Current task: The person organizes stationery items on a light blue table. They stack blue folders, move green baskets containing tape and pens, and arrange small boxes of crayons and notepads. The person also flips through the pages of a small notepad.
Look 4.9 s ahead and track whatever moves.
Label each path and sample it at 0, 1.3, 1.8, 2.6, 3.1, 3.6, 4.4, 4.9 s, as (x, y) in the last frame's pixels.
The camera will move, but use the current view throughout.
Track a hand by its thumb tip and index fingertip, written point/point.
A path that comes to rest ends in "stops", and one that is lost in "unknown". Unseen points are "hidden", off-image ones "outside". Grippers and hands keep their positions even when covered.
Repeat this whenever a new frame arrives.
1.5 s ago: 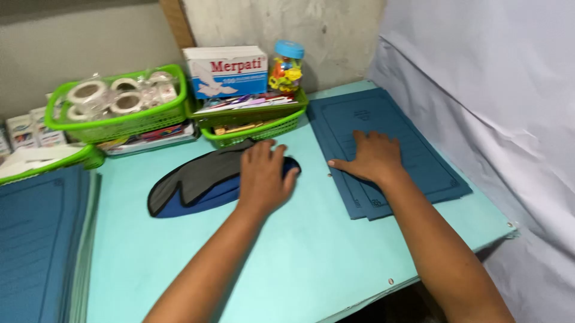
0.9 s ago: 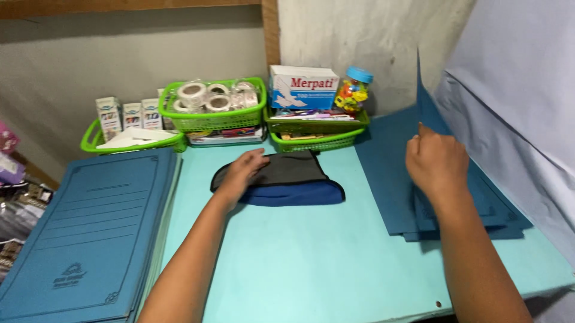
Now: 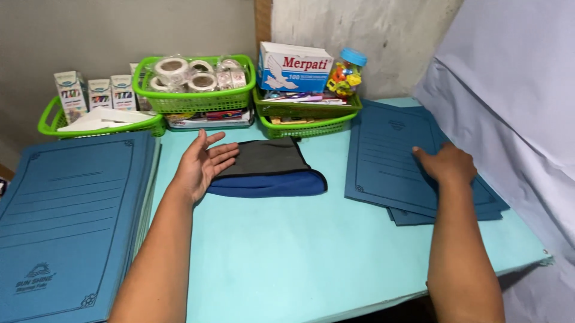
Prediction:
blue paper folder: (400, 160) (401, 162) (440, 101) (297, 223) (259, 178) (267, 180) hidden hidden
blue paper folder: hidden hidden (427, 207) (427, 207) (422, 158) (423, 158) (261, 170) (263, 175)
left hand: (201, 129)/(225, 134) (212, 133)/(226, 134) (212, 133)/(226, 135) (246, 168)/(257, 156) (189, 161)/(176, 158) (194, 154)/(187, 167) (176, 137)/(190, 161) (199, 162)/(187, 167)
right hand: (413, 151)/(443, 145) (418, 158)/(454, 152) (488, 121)/(495, 115) (311, 173)/(306, 149) (364, 156)/(391, 138) (389, 139)/(390, 143) (274, 222)/(257, 201) (267, 225)/(256, 202)

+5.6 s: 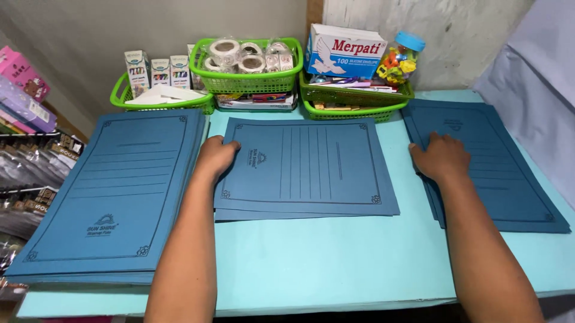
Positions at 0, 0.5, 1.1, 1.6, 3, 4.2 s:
blue paper folder: (481, 161) (449, 87) (305, 161) (306, 165) hidden hidden
blue paper folder: hidden (475, 165) (475, 165) (475, 162) (300, 169) (300, 166)
blue paper folder: hidden hidden hidden hidden (468, 168) (417, 78)
left hand: (237, 144)/(231, 144) (233, 131)/(234, 142) (241, 138)/(239, 139) (241, 143)/(234, 139) (240, 144)/(235, 139) (227, 126)/(229, 138)
right hand: (410, 148)/(434, 134) (436, 122)/(445, 103) (299, 219)/(291, 196) (402, 153)/(431, 127) (298, 223)/(287, 200) (409, 127)/(417, 103)

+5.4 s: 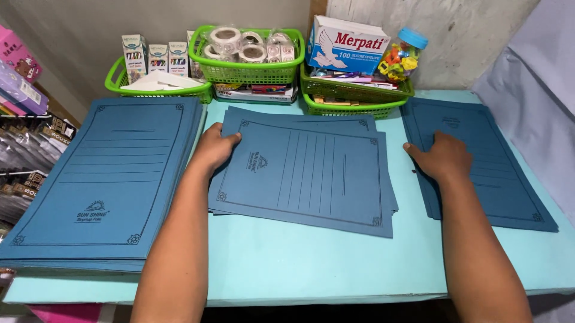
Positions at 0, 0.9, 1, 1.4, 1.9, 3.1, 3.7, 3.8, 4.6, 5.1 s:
blue paper folder: (305, 175) (253, 203) hidden hidden hidden hidden hidden hidden hidden hidden
blue paper folder: (474, 161) (297, 141) (294, 159) (290, 161) (297, 164) (297, 164) (297, 164) (297, 164) (297, 164) hidden
blue paper folder: hidden (466, 161) (466, 161) (466, 161) (475, 164) (463, 145) (475, 151) (475, 157) (309, 77) (303, 148)
left hand: (238, 135)/(232, 131) (211, 108)/(217, 120) (213, 110)/(216, 126) (238, 140)/(235, 133) (237, 140)/(233, 133) (222, 116)/(228, 126) (224, 116)/(227, 128) (224, 117)/(228, 128) (218, 113)/(222, 119) (204, 106)/(234, 130)
right hand: (404, 150)/(436, 143) (317, 180)/(303, 164) (304, 201)/(285, 184) (330, 173)/(329, 150) (408, 151)/(436, 141) (405, 162)/(441, 134) (433, 145)/(437, 136) (440, 150)/(439, 142) (342, 159)/(329, 145) (316, 197)/(308, 182)

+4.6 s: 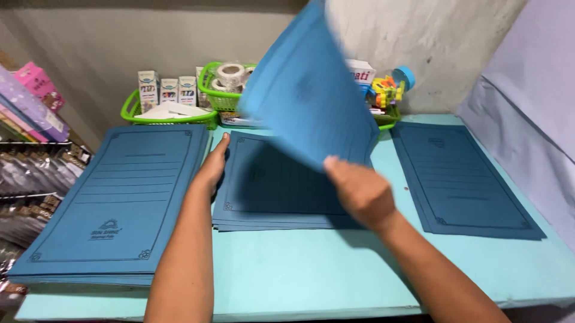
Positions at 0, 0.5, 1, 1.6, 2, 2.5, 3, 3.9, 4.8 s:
blue paper folder: (310, 103) (305, 166) (304, 192) (302, 181) (302, 181) (302, 181) (302, 181) (302, 181) hidden
blue paper folder: (460, 178) (460, 178) (460, 178) (470, 184) (471, 183) (472, 165) (469, 181) (492, 98) (302, 178)
left hand: (226, 135)/(229, 142) (214, 130)/(240, 152) (245, 165)/(244, 159) (239, 158)/(240, 156) (241, 157)/(242, 157) (240, 156)/(240, 156) (242, 154)/(241, 155) (241, 151)/(238, 152) (235, 140)/(232, 145)
right hand: (341, 174)/(329, 162) (317, 212)/(310, 198) (363, 173)/(367, 159) (416, 172)/(434, 161) (426, 166)/(437, 162) (470, 156)/(470, 150) (438, 172)/(432, 162) (485, 156)/(476, 134) (308, 226)/(300, 219)

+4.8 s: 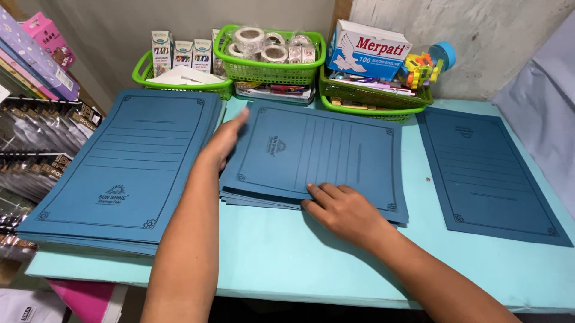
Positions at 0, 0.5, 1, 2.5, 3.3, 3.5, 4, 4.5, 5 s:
blue paper folder: (487, 170) (487, 170) (499, 171) (321, 146) (361, 100) (352, 118) (348, 118) (364, 109) (193, 85)
left hand: (246, 112)/(242, 117) (255, 136)/(251, 129) (252, 136)/(248, 127) (268, 117)/(264, 93) (264, 97)/(247, 71) (257, 100)/(240, 80) (258, 98)/(244, 83) (333, 85)/(327, 10) (165, 38)/(139, 33)
right hand: (320, 209)/(312, 200) (411, 144)/(427, 128) (447, 157)/(456, 146) (405, 135)/(435, 128) (451, 128)/(463, 115) (444, 131)/(453, 118) (428, 136)/(440, 127) (431, 125)/(437, 133) (359, 61)/(417, 31)

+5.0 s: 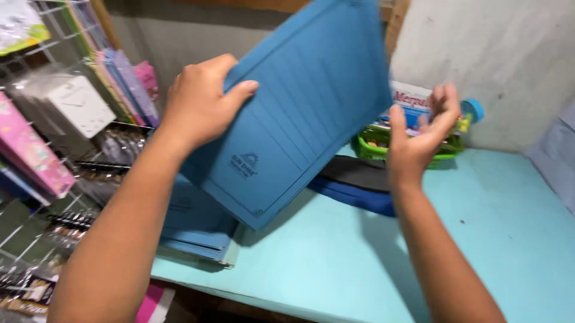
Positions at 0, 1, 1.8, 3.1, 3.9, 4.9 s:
blue paper folder: (287, 117) (189, 183) (196, 183) (210, 174) stops
dark green basket of pens with envelope box: (418, 136) (418, 136) (418, 136) (394, 137) (399, 138) (506, 183)
blue-lidded jar of colorful items: (465, 115) (465, 115) (465, 115) (465, 115) (455, 113) outside
left hand: (255, 85)/(236, 80) (157, 170)/(136, 173) (173, 143)/(155, 157) (354, 179)/(340, 161) (355, 182)/(342, 166) (356, 184)/(345, 167)
right hand: (394, 109)/(442, 89) (245, 178)/(248, 166) (223, 176)/(252, 152) (421, 153)/(424, 133) (412, 142)/(408, 135) (508, 195)/(505, 186)

